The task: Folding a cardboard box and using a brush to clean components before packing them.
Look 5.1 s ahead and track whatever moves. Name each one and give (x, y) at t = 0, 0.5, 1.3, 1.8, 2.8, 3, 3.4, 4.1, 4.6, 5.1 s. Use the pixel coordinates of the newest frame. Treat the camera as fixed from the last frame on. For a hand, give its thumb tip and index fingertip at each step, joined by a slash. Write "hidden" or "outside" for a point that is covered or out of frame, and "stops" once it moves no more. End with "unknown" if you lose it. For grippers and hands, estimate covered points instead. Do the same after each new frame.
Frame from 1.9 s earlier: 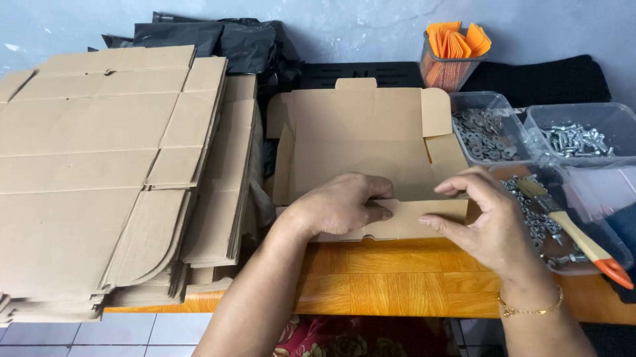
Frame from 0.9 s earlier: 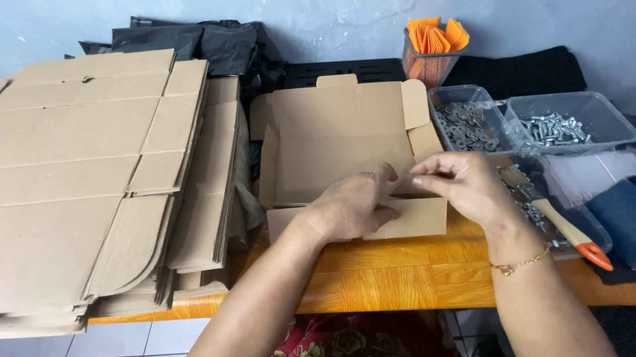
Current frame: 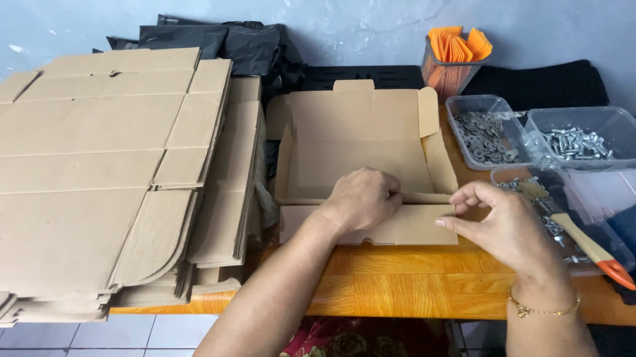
brown cardboard mailer box: (360, 161) (359, 162) (370, 139) (364, 144) (365, 145) (363, 147) (366, 151) (365, 155) (365, 157) (365, 160)
left hand: (392, 196)/(385, 210) (395, 205)/(390, 215) (415, 183)/(384, 162) (351, 209)/(345, 156) (364, 198)/(362, 203) (363, 200)/(362, 205) (371, 206)/(369, 213) (367, 204)/(361, 213) (371, 216)/(365, 214) (335, 228)/(333, 226)
right hand: (441, 228)/(453, 209) (440, 244)/(448, 234) (450, 199)/(454, 191) (441, 174)/(446, 156) (400, 201)/(422, 197) (393, 205)/(412, 197) (392, 215)/(414, 203) (411, 213)/(428, 210) (409, 224)/(421, 212) (408, 227)/(424, 212)

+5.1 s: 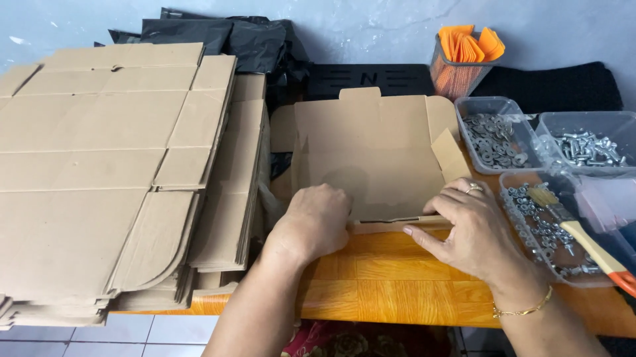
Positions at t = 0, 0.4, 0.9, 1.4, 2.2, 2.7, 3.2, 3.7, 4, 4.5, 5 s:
brown cardboard mailer box: (368, 162) (369, 166) (372, 167) (370, 165) (368, 167) (365, 166) (368, 166) (365, 165) (358, 172) (362, 171) (368, 167)
paintbrush with orange-tipped handle: (582, 238) (582, 238) (582, 238) (582, 238) (461, 164) (406, 131) (412, 106) (410, 120) (336, 148) (375, 140) (390, 144)
left hand: (336, 230)/(334, 228) (388, 236)/(368, 207) (404, 207)/(354, 209) (413, 226)/(362, 221) (412, 220)/(363, 204) (407, 217)/(360, 202) (407, 219)/(363, 203) stops
right hand: (410, 231)/(427, 216) (403, 239)/(412, 213) (398, 237)/(425, 231) (531, 217)/(555, 199) (484, 179)/(478, 155) (407, 122)/(407, 119) (403, 110)/(403, 102) (403, 124)/(409, 119) (344, 155)/(340, 146) (380, 146)/(379, 140) (391, 143)/(385, 141)

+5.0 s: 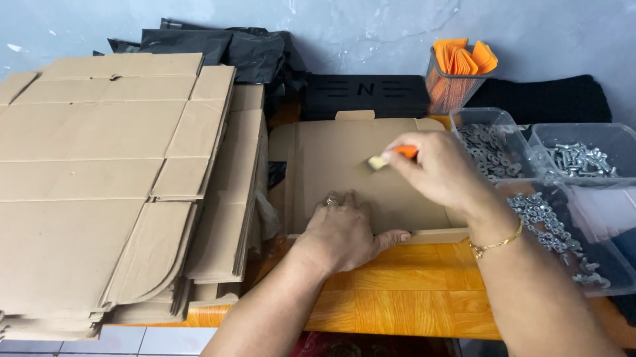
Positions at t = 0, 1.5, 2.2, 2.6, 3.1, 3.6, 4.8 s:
paintbrush with orange-tipped handle: (388, 158) (389, 166) (417, 136) (409, 129) (341, 134) (398, 193) (406, 197)
left hand: (408, 232)/(363, 212) (406, 221)/(363, 203) (390, 221)/(342, 212) (381, 220)/(316, 164) (376, 222)/(310, 155) (375, 222)/(328, 173) (370, 222)/(338, 187)
right hand: (389, 155)/(382, 153) (390, 155)/(391, 153) (409, 137)/(414, 138) (396, 129)/(401, 126) (347, 126)/(341, 125) (403, 181)/(404, 188) (415, 200)/(403, 192)

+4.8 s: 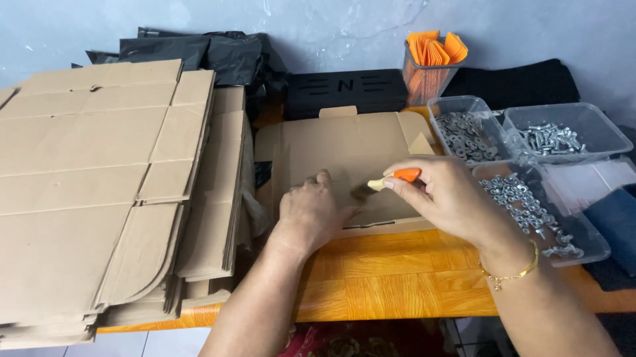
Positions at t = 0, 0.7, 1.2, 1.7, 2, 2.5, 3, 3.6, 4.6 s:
brown cardboard mailer box: (353, 171) (354, 171) (354, 170) (351, 171) (354, 181) (356, 183) (355, 180) stops
paintbrush with orange-tipped handle: (384, 183) (580, 215) (567, 241) (563, 237) stops
left hand: (355, 212)/(322, 181) (361, 207)/(329, 185) (361, 203)/(331, 182) (388, 220)/(344, 234) (377, 258)/(348, 242) (367, 213)/(335, 221) (385, 237)/(357, 238) (363, 238)/(349, 240) (343, 238)/(350, 238)
right hand: (393, 186)/(381, 180) (598, 230)/(606, 215) (582, 248)/(583, 234) (413, 236)/(417, 206) (414, 248)/(419, 234) (382, 231)/(389, 234) (368, 252)/(382, 238) (397, 242)/(406, 244) (397, 248)/(395, 222)

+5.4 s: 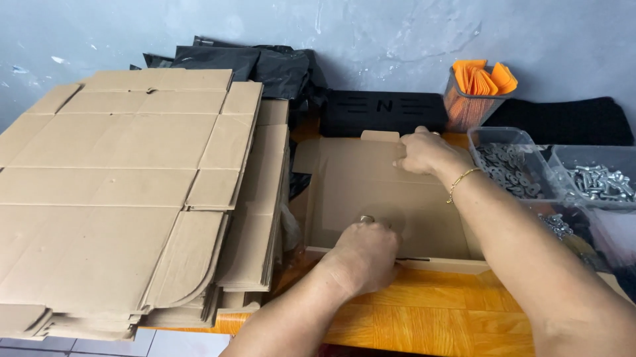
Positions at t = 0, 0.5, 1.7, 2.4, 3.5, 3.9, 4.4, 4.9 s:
brown cardboard mailer box: (383, 198) (391, 200) (389, 185) (385, 192) (387, 192) stops
black slotted plate with N cutout and tan back: (384, 106) (384, 106) (384, 106) (381, 107) (382, 96) (398, 69) (389, 134) (386, 145)
left hand: (388, 263)/(384, 255) (394, 270)/(388, 255) (382, 241)/(382, 243) (388, 254)/(394, 251) stops
right hand: (398, 164)/(400, 147) (394, 162)/(411, 141) (409, 120)/(405, 116) (399, 117)/(388, 102) (413, 109)/(406, 107) (418, 72)/(429, 79) (398, 117)/(393, 124) (397, 132)/(396, 141)

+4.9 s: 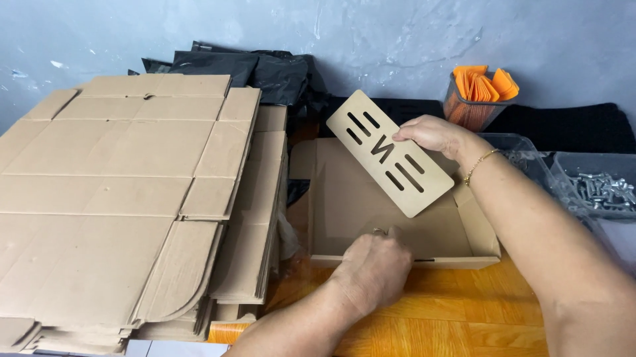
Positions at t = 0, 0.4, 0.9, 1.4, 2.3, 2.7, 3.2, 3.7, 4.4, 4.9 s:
brown cardboard mailer box: (388, 203) (385, 207) (394, 220) (392, 214) (378, 168) (373, 157) (386, 155) stops
paintbrush with orange-tipped handle: hidden hidden hidden hidden hidden hidden (635, 321) (635, 321) (613, 303) outside
black slotted plate with N cutout and tan back: (386, 151) (380, 153) (388, 158) (387, 144) (396, 119) (426, 140) (402, 230) (425, 258) (425, 243) (429, 240)
left hand: (388, 267)/(391, 271) (390, 267)/(392, 272) (388, 287)/(390, 299) (391, 285)/(392, 296) (382, 211)/(381, 208) (378, 207)/(376, 196) (324, 157)/(368, 181) (366, 224)/(364, 197) (370, 207)/(369, 190) (383, 209)/(377, 206)
right hand: (396, 138)/(396, 147) (390, 139)/(395, 146) (398, 143)/(400, 153) (400, 132)/(400, 141) (411, 108)/(412, 112) (437, 121)/(481, 139) (452, 252)/(460, 247) (458, 304)/(470, 280) (624, 330)/(622, 300) outside

